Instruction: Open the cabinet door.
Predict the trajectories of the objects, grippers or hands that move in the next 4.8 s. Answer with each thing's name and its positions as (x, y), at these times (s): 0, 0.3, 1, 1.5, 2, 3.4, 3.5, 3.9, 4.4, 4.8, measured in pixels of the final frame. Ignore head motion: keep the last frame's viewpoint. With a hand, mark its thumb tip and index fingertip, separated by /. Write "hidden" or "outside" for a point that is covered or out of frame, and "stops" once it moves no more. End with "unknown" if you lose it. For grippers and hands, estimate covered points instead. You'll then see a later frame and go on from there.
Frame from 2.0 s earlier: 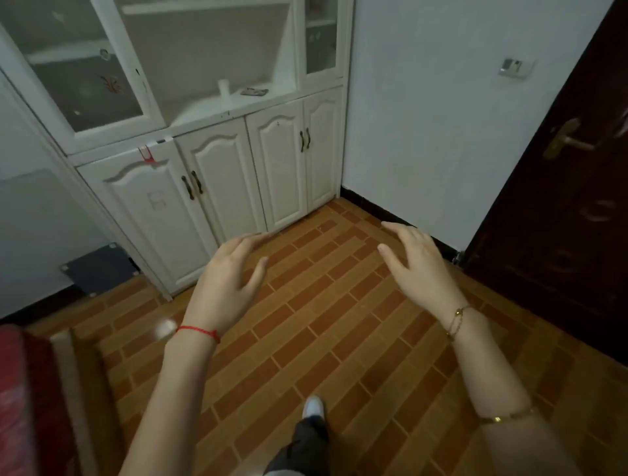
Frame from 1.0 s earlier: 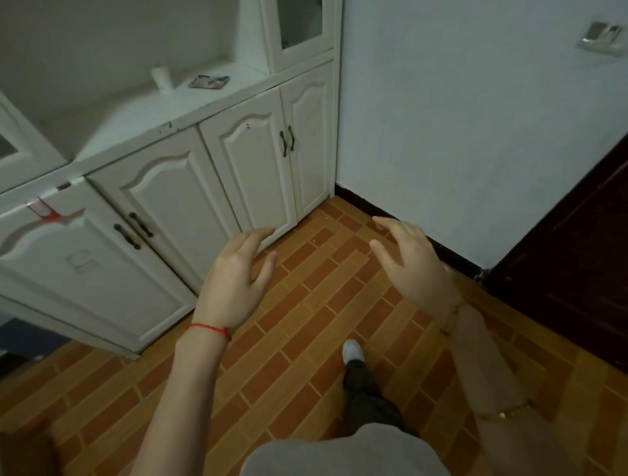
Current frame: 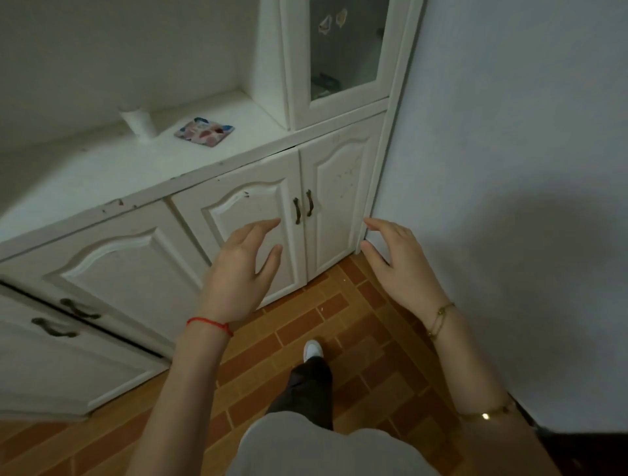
white glass-panel cabinet door: (347, 49) (347, 49) (347, 49) (347, 49) (347, 49) outside outside outside outside outside
left hand: (279, 247)/(278, 220) (282, 166)/(280, 145) (283, 86)/(278, 67) outside outside outside outside outside outside outside
right hand: (364, 241)/(366, 217) (346, 160)/(347, 144) (331, 80)/(330, 66) outside outside outside outside outside outside outside

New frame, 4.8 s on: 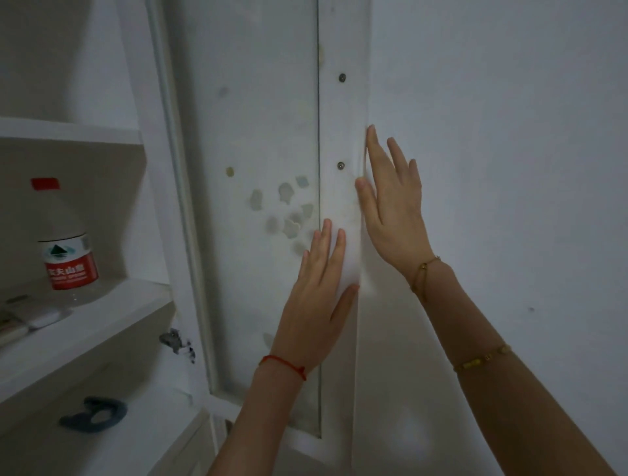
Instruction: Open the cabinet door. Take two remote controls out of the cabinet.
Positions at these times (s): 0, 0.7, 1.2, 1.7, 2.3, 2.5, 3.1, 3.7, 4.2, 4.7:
white glass-panel cabinet door: (263, 196) (259, 200) (219, 244) (219, 244) (219, 244) (219, 244) (219, 244) (219, 244) (219, 244) hidden
cream TV remote with colored buttons: (8, 329) (8, 329) (8, 329) (8, 329) outside outside outside (9, 405) outside hidden
white air-conditioner remote with display: (32, 311) (32, 311) (32, 311) (32, 311) (24, 309) (23, 309) (25, 309) (75, 364) outside hidden
left hand: (353, 279)/(338, 231) (341, 277)/(323, 231) (178, 310)/(150, 272) outside outside outside outside (36, 418)/outside outside unknown
right hand: (365, 176)/(374, 133) (363, 173)/(376, 129) (197, 243)/(192, 207) (60, 291)/(61, 282) (32, 304)/(35, 303) (36, 310)/(35, 308) (34, 314)/(28, 317) (95, 376)/(79, 371) outside outside

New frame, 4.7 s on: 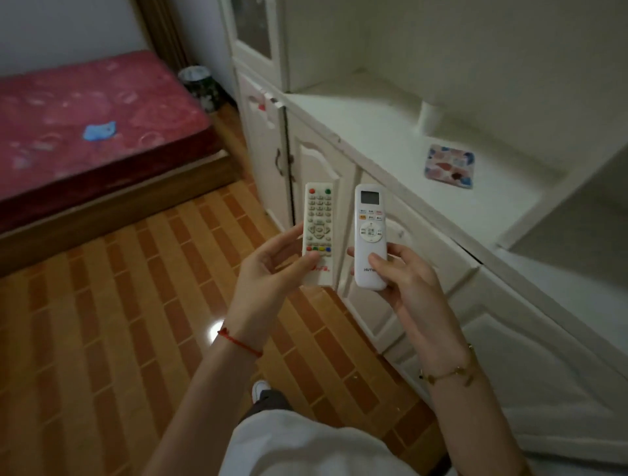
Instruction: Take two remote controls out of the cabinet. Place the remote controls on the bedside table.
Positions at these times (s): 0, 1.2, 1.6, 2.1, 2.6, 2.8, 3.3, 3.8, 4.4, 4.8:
cream TV remote with colored buttons: (319, 234) outside outside outside outside outside outside outside outside outside
white air-conditioner remote with display: (370, 236) (13, 155) outside outside outside outside outside outside outside outside
left hand: (315, 260)/(311, 228) outside outside outside outside outside outside outside outside outside
right hand: (369, 258)/(370, 244) (21, 165)/(24, 159) outside outside outside outside outside outside outside outside

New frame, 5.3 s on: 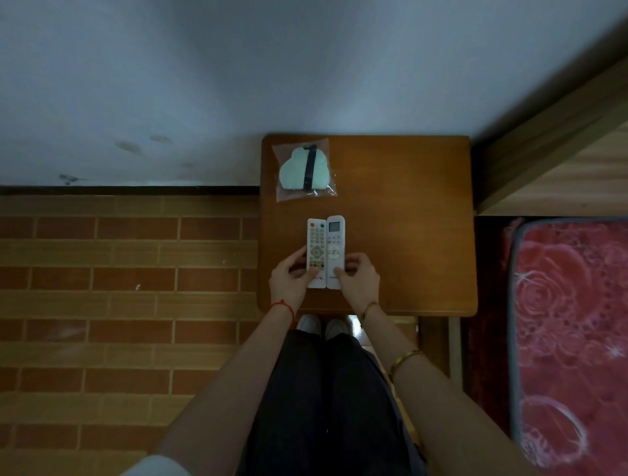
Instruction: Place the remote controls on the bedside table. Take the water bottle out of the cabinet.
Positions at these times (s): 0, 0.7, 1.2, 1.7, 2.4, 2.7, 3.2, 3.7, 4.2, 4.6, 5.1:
white air-conditioner remote with display: (336, 252) (337, 252) (334, 266) (334, 266) (334, 266) hidden hidden hidden hidden hidden hidden
left hand: (317, 270)/(307, 247) (316, 271)/(305, 247) (298, 279)/(288, 250) (145, 426)/(136, 335) unknown
right hand: (338, 269)/(347, 259) (340, 271)/(345, 259) (354, 271)/(358, 248) (348, 375)/(352, 288) unknown

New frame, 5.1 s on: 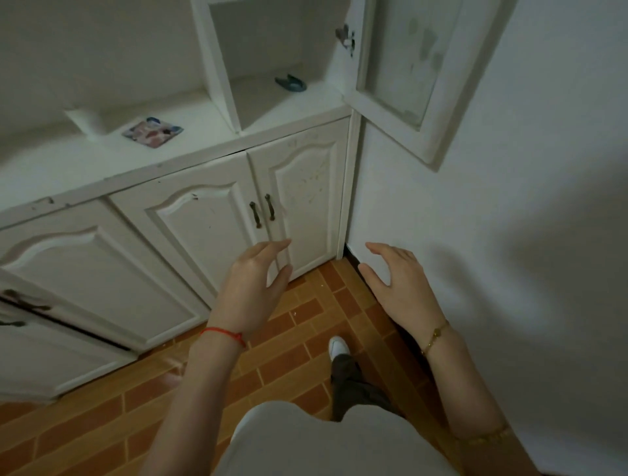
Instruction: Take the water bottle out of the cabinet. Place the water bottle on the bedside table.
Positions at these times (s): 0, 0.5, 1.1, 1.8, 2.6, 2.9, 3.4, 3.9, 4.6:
water bottle with red cap and label: hidden outside outside outside outside outside outside (254, 22) (159, 169)
left hand: (288, 266)/(289, 238) (293, 136)/(289, 115) (284, 14)/outside outside outside outside outside (260, 67)/(261, 70) (201, 215)/(190, 223)
right hand: (362, 262)/(366, 242) (345, 126)/(344, 111) (329, 3)/outside outside outside outside outside outside (180, 138)/(156, 135)

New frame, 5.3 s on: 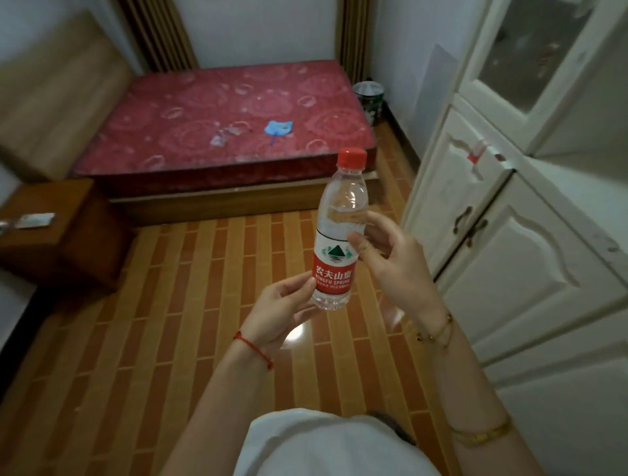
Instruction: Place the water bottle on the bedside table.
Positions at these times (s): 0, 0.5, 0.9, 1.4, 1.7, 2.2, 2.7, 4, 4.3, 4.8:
water bottle with red cap and label: (341, 232) (247, 163) (197, 109) (130, 100) (71, 76) (22, 80) outside (16, 181) (24, 185) (22, 181)
left hand: (317, 285)/(323, 276) (244, 213)/(247, 211) (205, 154)/(205, 156) (143, 138)/(143, 139) (87, 112)/(87, 117) (41, 110)/(43, 117) outside (39, 186)/(30, 194) (45, 190)/(37, 198) (42, 193)/(27, 199)
right hand: (348, 235)/(350, 212) (251, 159)/(252, 151) (200, 102)/(195, 97) (131, 91)/(127, 90) (71, 65)/(66, 65) (21, 71)/(16, 70) outside (26, 177)/(17, 177) (34, 182)/(22, 181) (32, 179)/(18, 179)

